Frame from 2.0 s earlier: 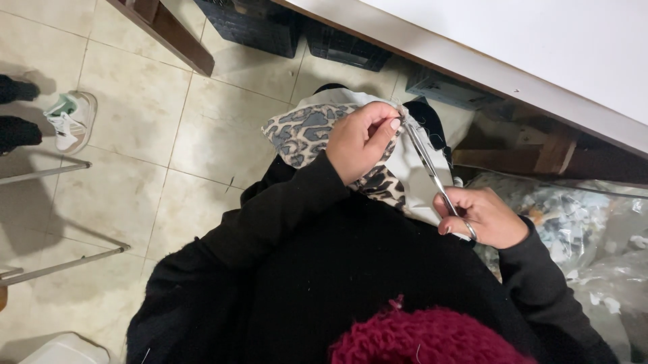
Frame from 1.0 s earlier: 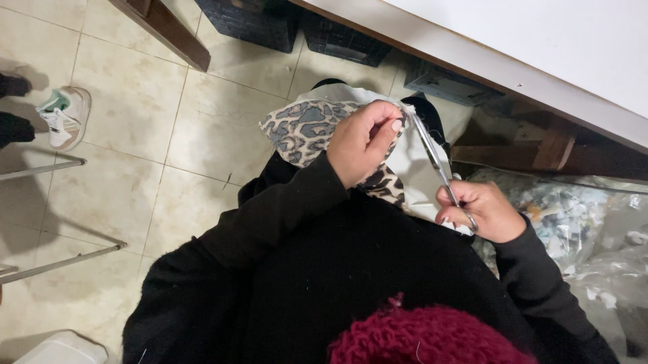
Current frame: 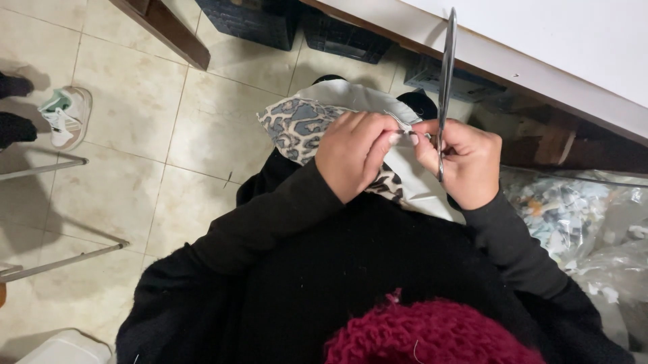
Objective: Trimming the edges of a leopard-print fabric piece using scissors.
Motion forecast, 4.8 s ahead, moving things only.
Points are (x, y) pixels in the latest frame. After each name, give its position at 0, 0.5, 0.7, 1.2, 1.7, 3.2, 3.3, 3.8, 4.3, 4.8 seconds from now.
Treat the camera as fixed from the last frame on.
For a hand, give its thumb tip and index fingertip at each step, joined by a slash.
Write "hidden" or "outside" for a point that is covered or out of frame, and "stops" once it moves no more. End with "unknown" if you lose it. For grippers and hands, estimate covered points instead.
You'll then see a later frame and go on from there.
metal scissors: (444, 98) (449, 94) (449, 91) (467, 97) (440, 177) (435, 171) (435, 171) (442, 175) stops
left hand: (393, 138)/(392, 128) (400, 142)/(397, 128) (397, 140)/(400, 127) (394, 131)/(398, 122) (402, 118)/(403, 110) stops
right hand: (416, 137)/(419, 128) (417, 135)/(420, 129) (417, 135)/(422, 128) (424, 145)/(434, 137) (436, 226)/(442, 221) (435, 218)/(440, 219) (439, 219)/(441, 219) (447, 224)/(449, 222) stops

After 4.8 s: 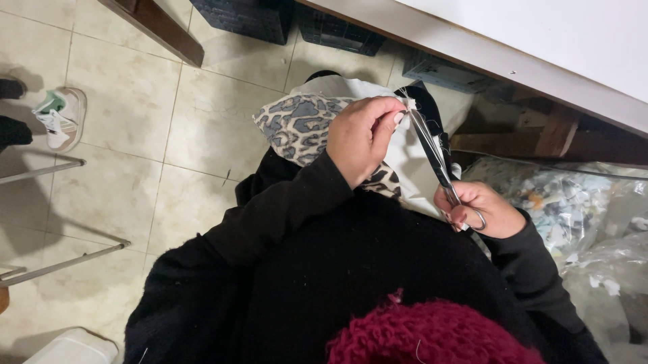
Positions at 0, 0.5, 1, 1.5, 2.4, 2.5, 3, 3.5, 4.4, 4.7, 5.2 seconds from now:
metal scissors: (441, 169) (440, 169) (452, 112) (451, 106) (464, 120) (463, 154) (438, 174) (439, 171) (444, 172) stops
left hand: (396, 113)/(399, 106) (395, 115)/(399, 107) (398, 132)/(402, 126) (388, 134)/(393, 128) (390, 127)/(394, 119) (392, 125)/(396, 117) (394, 116)/(394, 110) (393, 116)/(394, 110) (391, 122)/(396, 112) stops
right hand: (446, 217)/(453, 217) (444, 215)/(449, 216) (421, 142)/(433, 117) (418, 137)/(425, 129) (429, 184)/(446, 167) (450, 224)/(446, 192) (439, 231)/(447, 220) (441, 224)/(450, 220) (452, 231)/(459, 224) (453, 228)/(459, 225) (454, 224)/(458, 225)

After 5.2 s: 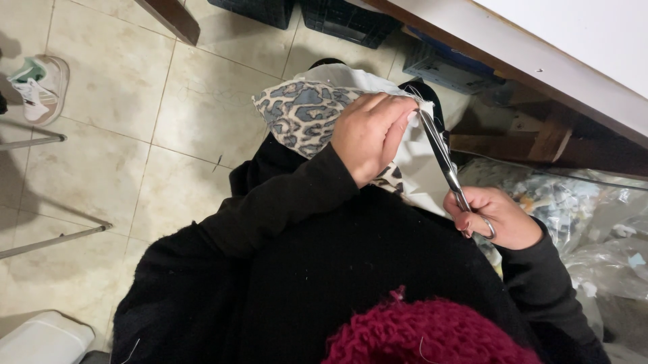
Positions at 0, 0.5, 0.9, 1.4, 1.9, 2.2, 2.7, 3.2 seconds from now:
metal scissors: (449, 170) (448, 172) (444, 168) (471, 158) (439, 124) (447, 122) (449, 127) (432, 137)
leopard-print fabric piece with white lining: (335, 118) (335, 120) (333, 117) (329, 135) (338, 135) (340, 135) (339, 133) (335, 133)
left hand: (405, 116)/(412, 104) (405, 117)/(412, 106) (398, 120)/(407, 105) (388, 129)/(392, 122) (395, 153)/(398, 143) (399, 157)/(400, 146) (403, 160)/(401, 146) (389, 164)/(387, 154)
right hand: (455, 222)/(458, 222) (452, 223)/(459, 221) (449, 213)/(448, 208) (438, 193)/(439, 165) (414, 156)/(420, 137) (417, 154)/(423, 144) (420, 159)/(423, 147) (408, 166)/(413, 158)

